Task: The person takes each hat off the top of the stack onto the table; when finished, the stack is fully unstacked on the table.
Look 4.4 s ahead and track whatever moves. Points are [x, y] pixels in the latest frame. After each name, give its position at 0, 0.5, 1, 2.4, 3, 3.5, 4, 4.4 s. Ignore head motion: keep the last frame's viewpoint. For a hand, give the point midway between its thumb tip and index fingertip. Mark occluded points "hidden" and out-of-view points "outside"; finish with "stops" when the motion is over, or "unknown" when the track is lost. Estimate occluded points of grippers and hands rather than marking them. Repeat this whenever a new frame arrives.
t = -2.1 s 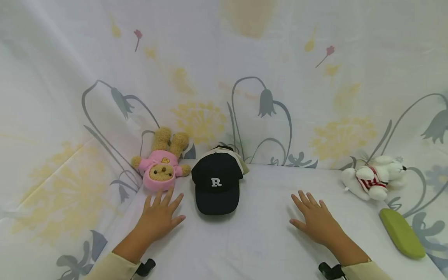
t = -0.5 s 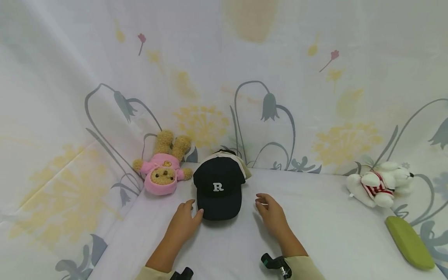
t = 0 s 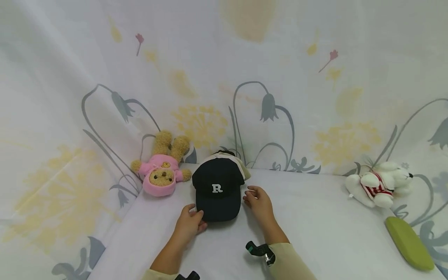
black cap with white R: [218, 189] [217, 190] [217, 190] [247, 200] [267, 202] [276, 204] [278, 200] [276, 194]
left hand: [201, 206] [201, 207] [202, 207] [227, 216] [245, 216] [255, 217] [258, 213] [258, 210]
right hand: [249, 190] [245, 183] [245, 183] [274, 193] [293, 198] [302, 200] [302, 199] [299, 191]

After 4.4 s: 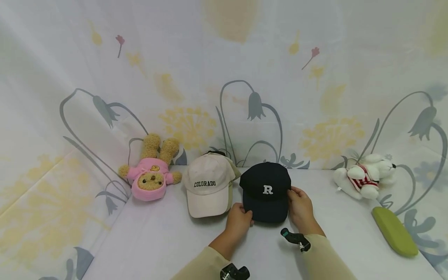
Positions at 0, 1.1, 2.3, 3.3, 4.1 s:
black cap with white R: [266, 191] [265, 189] [257, 183] stops
left hand: [250, 208] [250, 205] [245, 224] [199, 221] [195, 209]
right hand: [289, 188] [288, 189] [287, 189] [248, 188] [235, 179]

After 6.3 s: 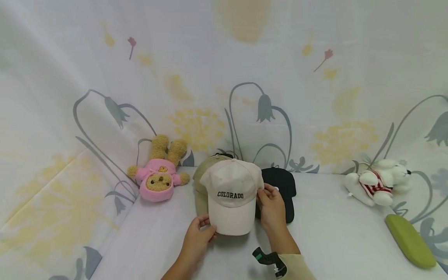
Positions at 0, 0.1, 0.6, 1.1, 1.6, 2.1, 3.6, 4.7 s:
cream COLORADO cap: [232, 196] [235, 198] [250, 206] [268, 212] [287, 217] [305, 224] [330, 215] [330, 203]
left hand: [215, 219] [219, 221] [230, 229] [248, 236] [264, 239] [279, 243] [309, 233] [317, 226]
right hand: [262, 185] [265, 187] [280, 196] [299, 202] [319, 208] [338, 219] [360, 215] [355, 201]

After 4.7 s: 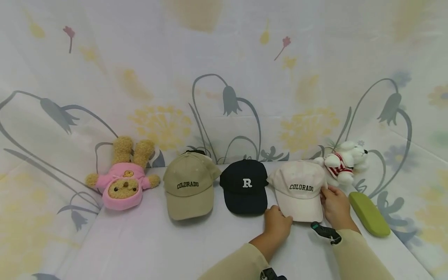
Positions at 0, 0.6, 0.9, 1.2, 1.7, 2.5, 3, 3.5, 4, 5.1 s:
left hand: [289, 214] [288, 214] [289, 217] [290, 215] [281, 220] [245, 231] [212, 224] [179, 211] [168, 211] [175, 210]
right hand: [322, 185] [325, 186] [326, 186] [324, 187] [328, 192] [304, 193] [276, 197] [256, 196] [239, 192] [223, 178]

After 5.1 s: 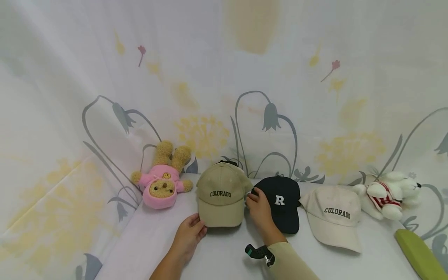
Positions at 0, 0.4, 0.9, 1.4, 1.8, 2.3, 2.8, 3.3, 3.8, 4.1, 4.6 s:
khaki COLORADO cap: [221, 194] [221, 194] [223, 198] [225, 203] [226, 210] [236, 219] [249, 224] [266, 233] [289, 243] [300, 248] [321, 256]
left hand: [205, 216] [205, 217] [206, 220] [208, 226] [208, 231] [214, 242] [226, 247] [242, 254] [264, 265] [274, 270] [293, 274]
right hand: [253, 191] [252, 190] [254, 193] [256, 197] [258, 200] [268, 209] [281, 215] [299, 221] [322, 231] [335, 236] [360, 247]

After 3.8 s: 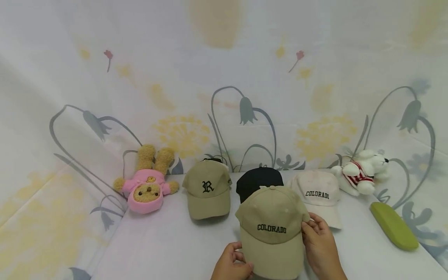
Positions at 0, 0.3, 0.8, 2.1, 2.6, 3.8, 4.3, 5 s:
khaki COLORADO cap: [272, 229] [282, 232] [302, 235] [332, 238] [338, 237] [345, 241] [340, 240] [340, 240]
left hand: [251, 254] [261, 257] [279, 258] [308, 263] [316, 260] [324, 272] [320, 275] [281, 252]
right hand: [303, 215] [315, 218] [338, 225] [367, 234] [372, 233] [380, 236] [384, 236] [381, 221]

